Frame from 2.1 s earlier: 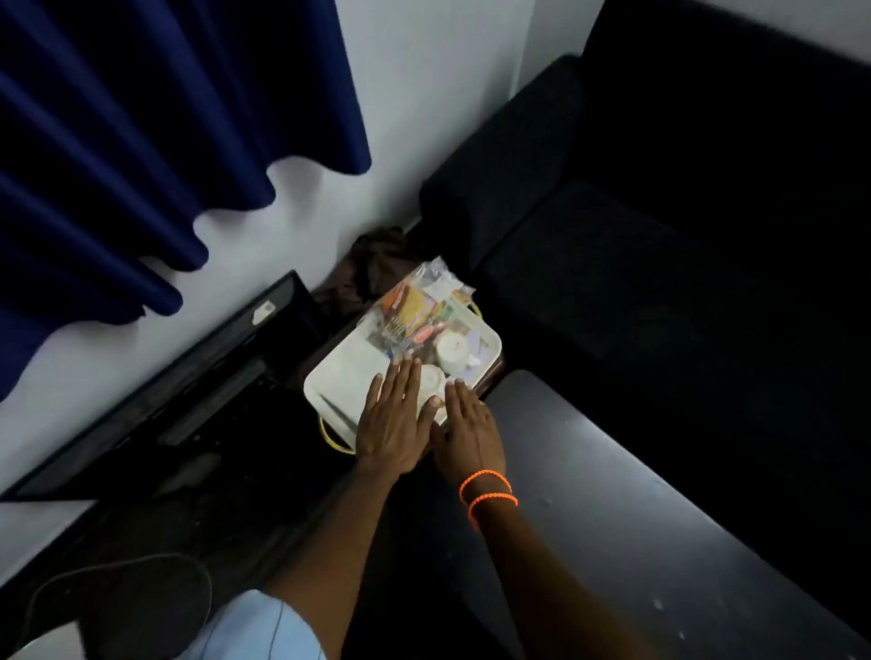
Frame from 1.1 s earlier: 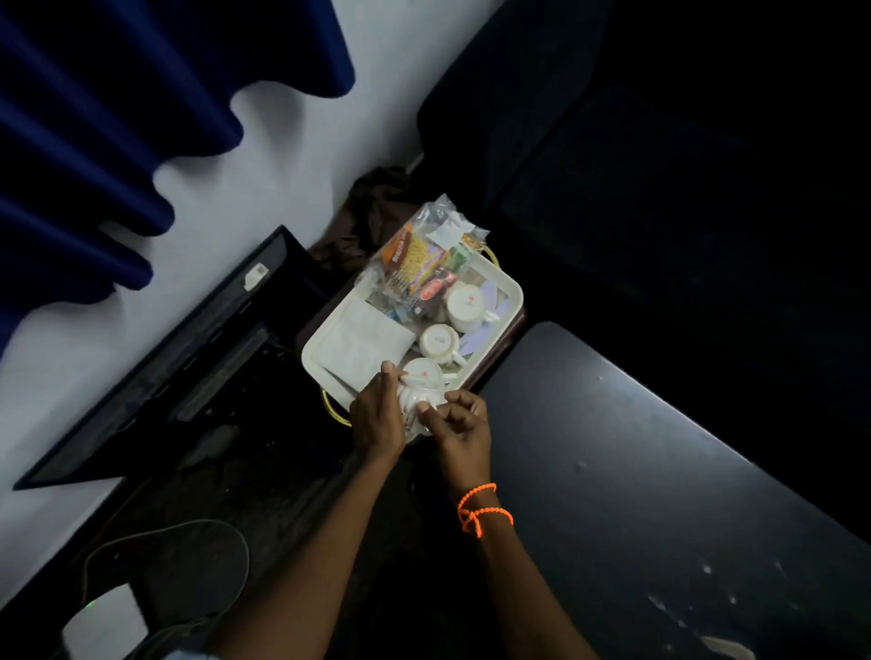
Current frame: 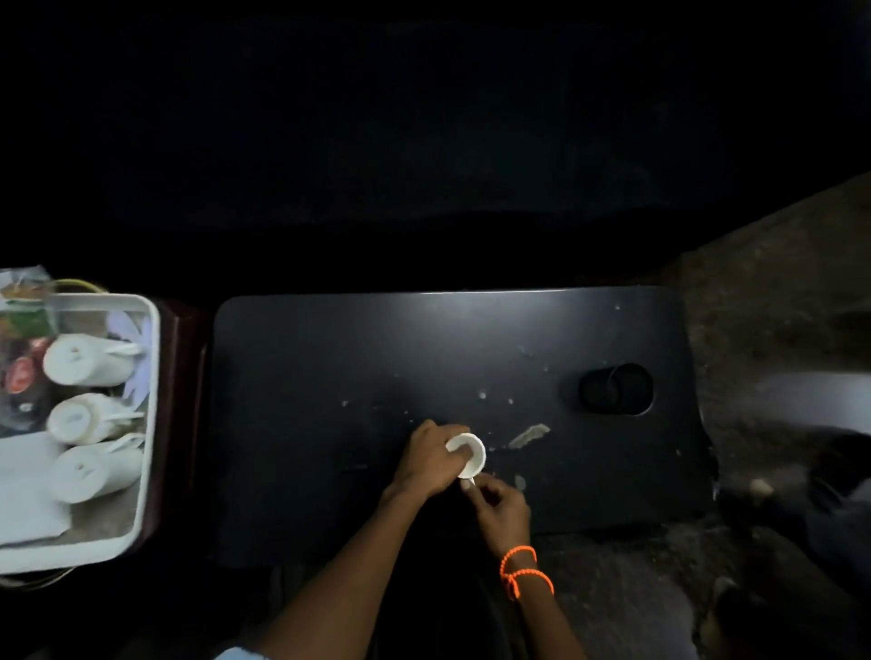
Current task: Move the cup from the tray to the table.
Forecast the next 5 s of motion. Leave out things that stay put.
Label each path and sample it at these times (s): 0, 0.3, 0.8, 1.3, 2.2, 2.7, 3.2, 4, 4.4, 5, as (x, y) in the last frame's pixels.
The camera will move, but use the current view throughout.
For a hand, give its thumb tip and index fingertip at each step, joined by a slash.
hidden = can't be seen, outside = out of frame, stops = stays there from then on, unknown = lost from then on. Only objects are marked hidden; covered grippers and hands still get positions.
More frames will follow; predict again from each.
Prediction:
white ribbed cup: (465, 455) (514, 477) (531, 492) stops
plain white cup: (93, 471) (93, 471) (93, 471) (93, 471) (96, 474) (251, 435) (413, 492) (426, 497) stops
white ribbed cup: (87, 419) (87, 419) (87, 419) (87, 419) (87, 419) (87, 419) (87, 419) (87, 419) (87, 403) (121, 437)
left hand: (465, 450)/(468, 431) (486, 490)/(506, 461) (490, 502)/(507, 464) (231, 415)/(225, 391) (69, 469)/(93, 460) (220, 413)/(241, 410) (414, 458)/(422, 466) (219, 392)/(233, 393) (30, 395)/(52, 409) (61, 414)/(79, 432)
right hand: (461, 485)/(461, 489) (509, 515)/(511, 508) (527, 550)/(540, 530) (273, 475)/(272, 465) (90, 435)/(102, 447) (260, 479)/(265, 462) (397, 537)/(410, 534) (355, 481)/(355, 464) (130, 443)/(134, 394) (132, 414)/(134, 444)

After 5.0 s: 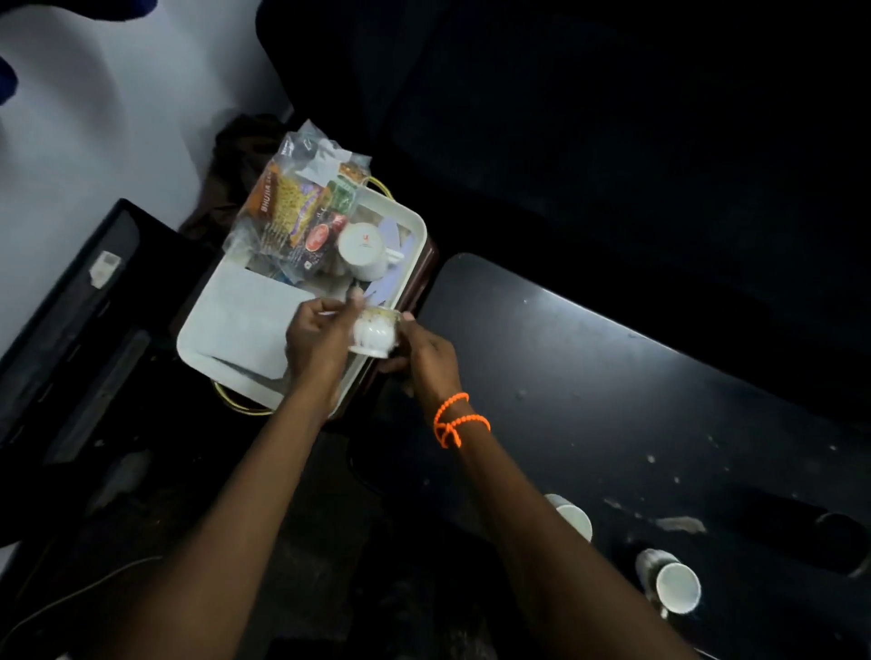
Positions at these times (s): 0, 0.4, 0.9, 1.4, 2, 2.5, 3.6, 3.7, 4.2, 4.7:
white ribbed cup: (373, 331) (554, 411) (578, 431) (592, 441) hidden hidden (588, 436) stops
plain white cup: (363, 250) (363, 250) (363, 250) (363, 250) (380, 251) (382, 251) (693, 462) (692, 467) (691, 474) (691, 474)
left hand: (360, 289)/(348, 310) (563, 443)/(557, 402) (586, 446)/(567, 423) (593, 425)/(568, 416) (354, 229)/(346, 244) (323, 215)/(359, 244) (724, 428)/(700, 461) (722, 436)/(701, 458) (679, 484)/(667, 473) (596, 569)/(577, 501)
right hand: (402, 317)/(383, 343) (603, 373)/(546, 396) (624, 383)/(567, 404) (644, 383)/(596, 406) (434, 218)/(417, 242) (428, 208)/(407, 256) (668, 463)/(703, 459) (670, 463)/(704, 463) (686, 525)/(732, 516) (649, 583)/(692, 568)

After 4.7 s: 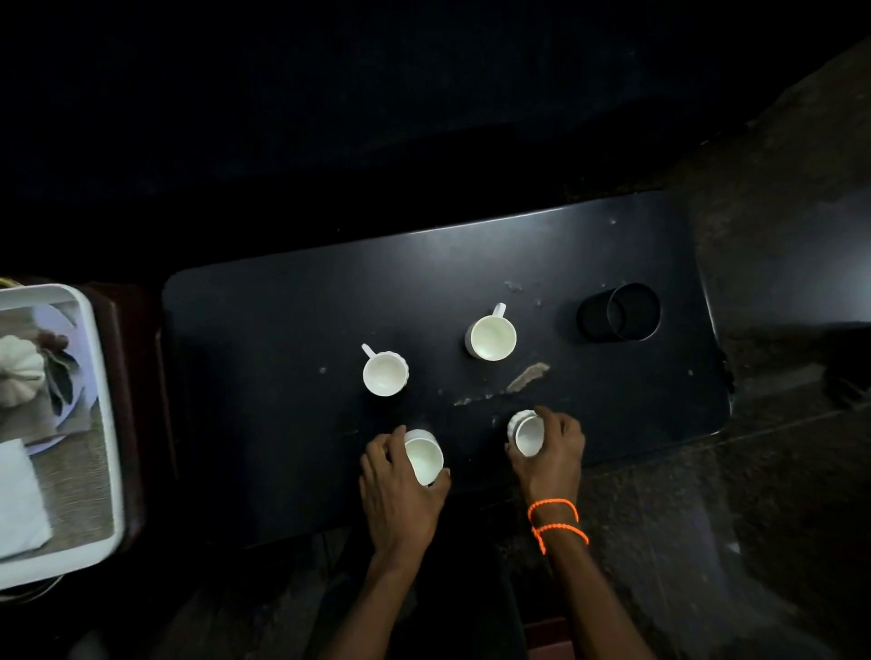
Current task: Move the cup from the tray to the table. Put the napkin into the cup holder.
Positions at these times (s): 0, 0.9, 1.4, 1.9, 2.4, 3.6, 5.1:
white ribbed cup: (527, 433) (503, 451) (510, 445) (504, 455) stops
white ribbed cup: (385, 373) (385, 373) (385, 373) (388, 371) (403, 376) (409, 373) (398, 372)
plain white cup: (491, 337) (491, 337) (491, 337) (489, 335) (492, 357) stops
left hand: (450, 480)/(406, 435) (447, 497)/(418, 451) (456, 456)/(406, 430) (416, 381)/(369, 352) (416, 400)/(393, 347) (423, 394)/(395, 346) (56, 514)/(27, 504)
right hand: (507, 452)/(533, 414) (491, 476)/(509, 432) (482, 439)/(520, 410) (460, 340)/(503, 323) (475, 375)/(503, 339) (469, 378)/(502, 340) (36, 462)/(46, 428)

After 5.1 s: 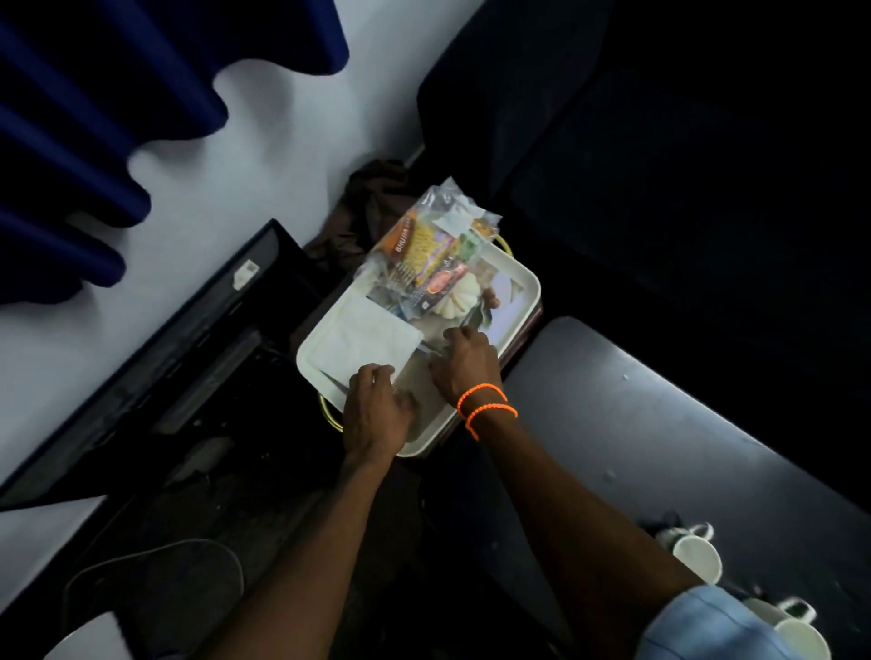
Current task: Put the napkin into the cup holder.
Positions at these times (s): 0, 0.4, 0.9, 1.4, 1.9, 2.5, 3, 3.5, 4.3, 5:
white paper napkin: (362, 343) (359, 344) (410, 327) (609, 376) (790, 503) outside outside outside outside outside
left hand: (404, 400)/(392, 375) (396, 401)/(384, 380) (357, 334)/(380, 331) (630, 373)/(629, 366) (848, 517)/(829, 504) outside outside outside outside outside
right hand: (432, 362)/(446, 345) (385, 343)/(408, 329) (438, 342)/(443, 335) (667, 359)/(644, 354) outside outside outside outside outside outside

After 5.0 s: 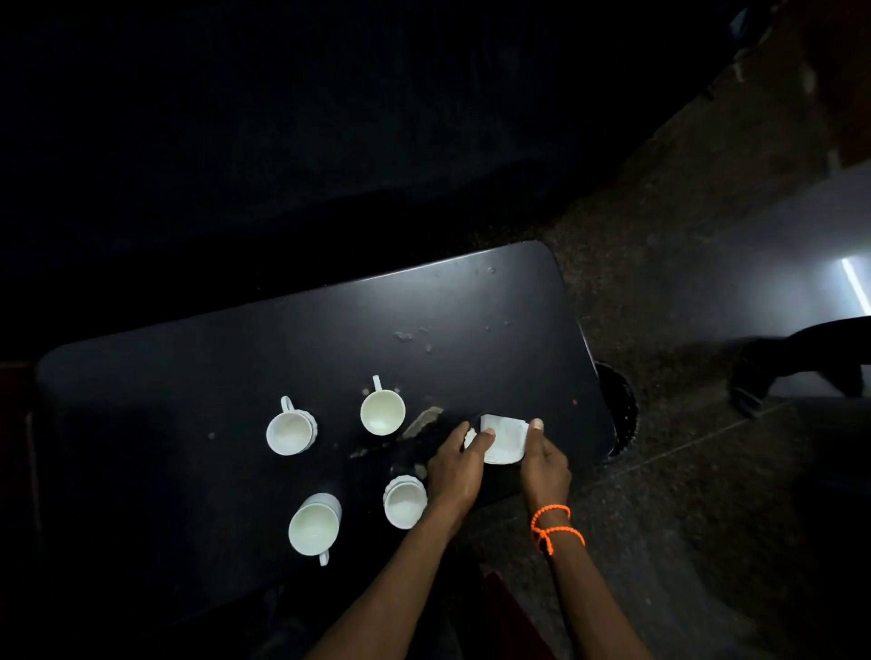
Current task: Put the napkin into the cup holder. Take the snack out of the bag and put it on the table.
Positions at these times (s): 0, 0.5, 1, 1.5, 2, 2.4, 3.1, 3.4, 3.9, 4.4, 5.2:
white paper napkin: (501, 440) (511, 439) (541, 429) stops
black mesh cup holder: (497, 448) (494, 450) hidden hidden hidden hidden hidden hidden (394, 454) stops
clear zip bag: outside outside outside outside outside outside outside (87, 394) (137, 380) (146, 365) (157, 367)
orange and white snack packet: outside outside outside outside outside outside outside (32, 350) (47, 356) (63, 361) (114, 336)
left hand: (489, 430)/(470, 421) (474, 409)/(484, 426) (237, 357)/(244, 381) outside outside outside outside outside (98, 380)/(64, 372) outside outside
right hand: (536, 420)/(509, 438) (558, 405)/(535, 415) (355, 308)/(363, 322) outside/(17, 368) outside outside outside outside outside/(68, 331) (139, 337)/(134, 299) (106, 347)/(118, 323)

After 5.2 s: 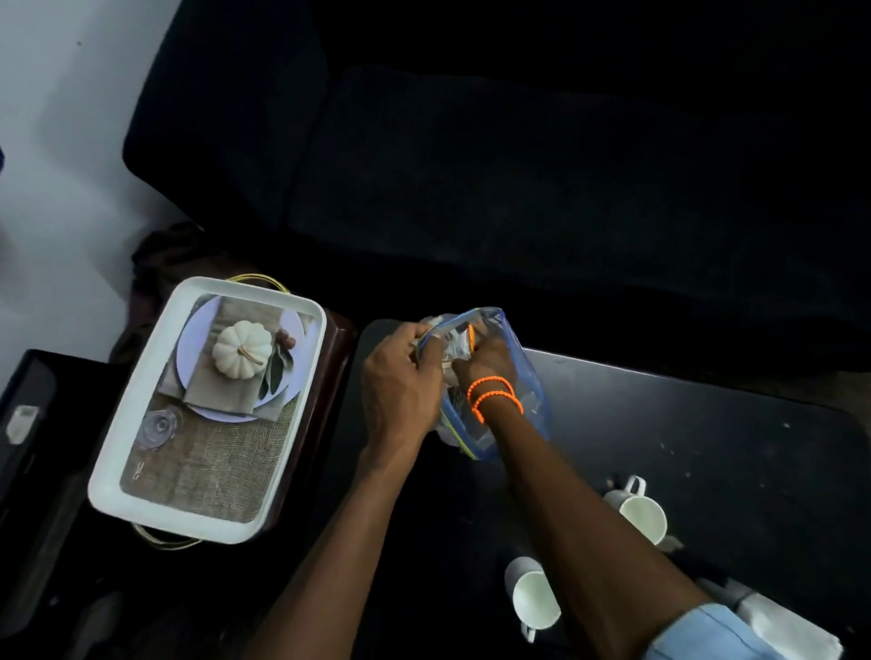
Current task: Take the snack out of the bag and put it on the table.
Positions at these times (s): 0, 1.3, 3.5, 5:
clear zip bag: (479, 381) (486, 380) (425, 368) (673, 346)
orange and white snack packet: (463, 342) (601, 428) stops
dark red and white snack packet: hidden hidden (452, 348) (536, 412)
left hand: (431, 333)/(431, 332) (451, 327)/(451, 337) (380, 326)/(392, 331) (672, 363)/(595, 315)
right hand: (464, 351)/(471, 333) (448, 366)/(453, 366) (440, 358)/(448, 330) (687, 398)/(685, 389)

